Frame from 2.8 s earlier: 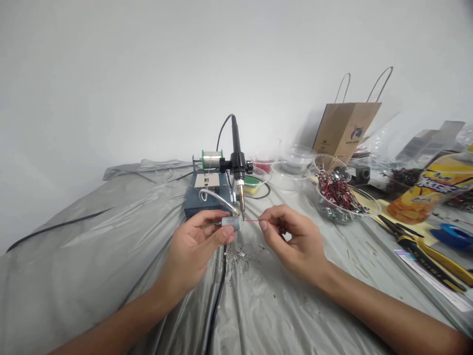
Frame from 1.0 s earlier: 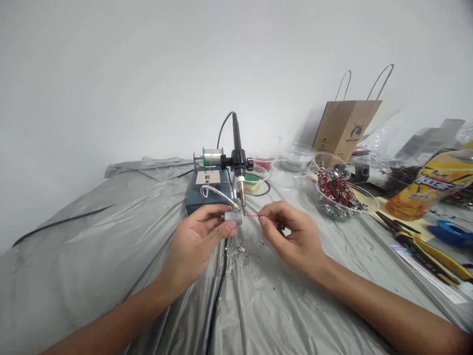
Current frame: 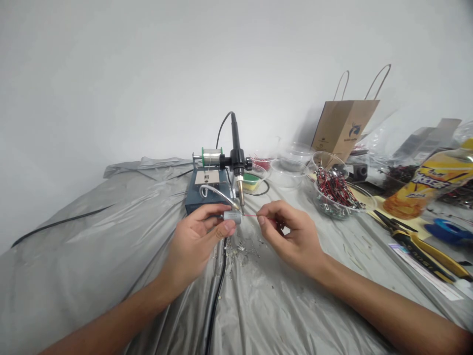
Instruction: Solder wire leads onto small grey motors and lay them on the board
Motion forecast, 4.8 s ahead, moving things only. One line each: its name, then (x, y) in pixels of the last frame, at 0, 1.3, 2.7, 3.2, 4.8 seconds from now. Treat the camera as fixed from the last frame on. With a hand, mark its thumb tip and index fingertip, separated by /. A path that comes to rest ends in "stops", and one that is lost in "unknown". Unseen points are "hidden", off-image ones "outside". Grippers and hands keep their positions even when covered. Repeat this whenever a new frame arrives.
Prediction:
small grey motor: (232, 218) (232, 219) (226, 253) (224, 253) (226, 260)
red wire lead with metal contact: (256, 216) (257, 217) (261, 258) (261, 256) (263, 268)
left hand: (234, 220)/(228, 208) (236, 218)/(229, 209) (228, 243)/(233, 239) (227, 244)/(233, 238) (232, 252)/(236, 247)
right hand: (261, 218)/(260, 220) (262, 219)/(260, 222) (322, 154)/(331, 163) (336, 149)/(338, 158) unknown

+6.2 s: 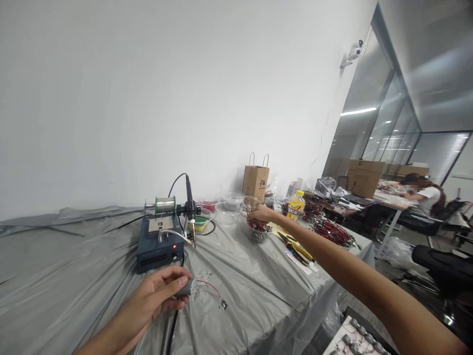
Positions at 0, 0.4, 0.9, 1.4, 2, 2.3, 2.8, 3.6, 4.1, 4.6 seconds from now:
small grey motor: (185, 287) (185, 285) (188, 305) (188, 295) (187, 287) (184, 279) (179, 267) (167, 280) (176, 269) (181, 258)
red wire lead with metal contact: (211, 286) (210, 283) (215, 319) (213, 303) (211, 287) (204, 273) (205, 267) (180, 307) (195, 275) (196, 265)
red and black lead with green circuit board: hidden hidden (231, 273) (226, 262) (226, 252) (204, 234) (207, 238) (210, 238) (208, 237) (205, 248)
left hand: (189, 275)/(191, 278) (188, 277)/(190, 278) (195, 292)/(197, 295) (193, 282)/(197, 284) (191, 272)/(196, 275) (189, 269)/(190, 270) (182, 261)/(182, 260) (166, 267)/(171, 271) (174, 271)/(178, 261) (186, 255)/(181, 252)

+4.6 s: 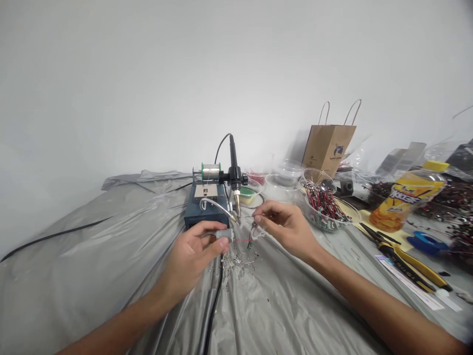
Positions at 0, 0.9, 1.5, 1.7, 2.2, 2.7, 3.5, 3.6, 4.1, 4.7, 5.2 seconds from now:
red wire lead with metal contact: (241, 250) (244, 229) stops
right hand: (255, 215)/(255, 218) (256, 225)/(251, 228) (257, 225)/(252, 229) (257, 226)/(252, 229) (256, 227)/(251, 229) (256, 227)/(252, 230) stops

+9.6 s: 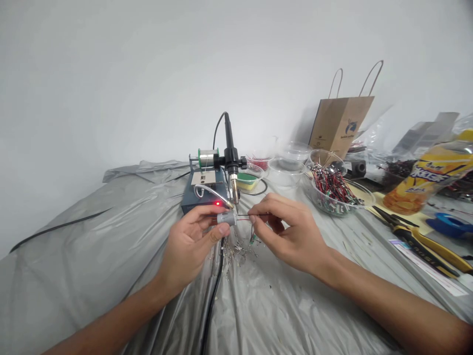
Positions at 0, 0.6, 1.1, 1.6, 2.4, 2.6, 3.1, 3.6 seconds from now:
small grey motor: (225, 219) (226, 219) (226, 219) (225, 219) (237, 273) outside hidden outside
red wire lead with metal contact: (245, 219) (245, 219) (245, 219) (244, 219) (293, 276) outside outside outside
red and black lead with green circuit board: (253, 227) (254, 226) (253, 226) (253, 227) (275, 293) outside hidden outside
left hand: (229, 222)/(223, 211) (228, 223)/(223, 212) (229, 223)/(223, 211) (228, 223)/(223, 211) (235, 277)/(231, 261) outside/(247, 325) unknown
right hand: (254, 217)/(249, 221) (255, 216)/(251, 220) (255, 216)/(250, 220) (254, 217)/(250, 220) (349, 288)/(323, 265) outside unknown

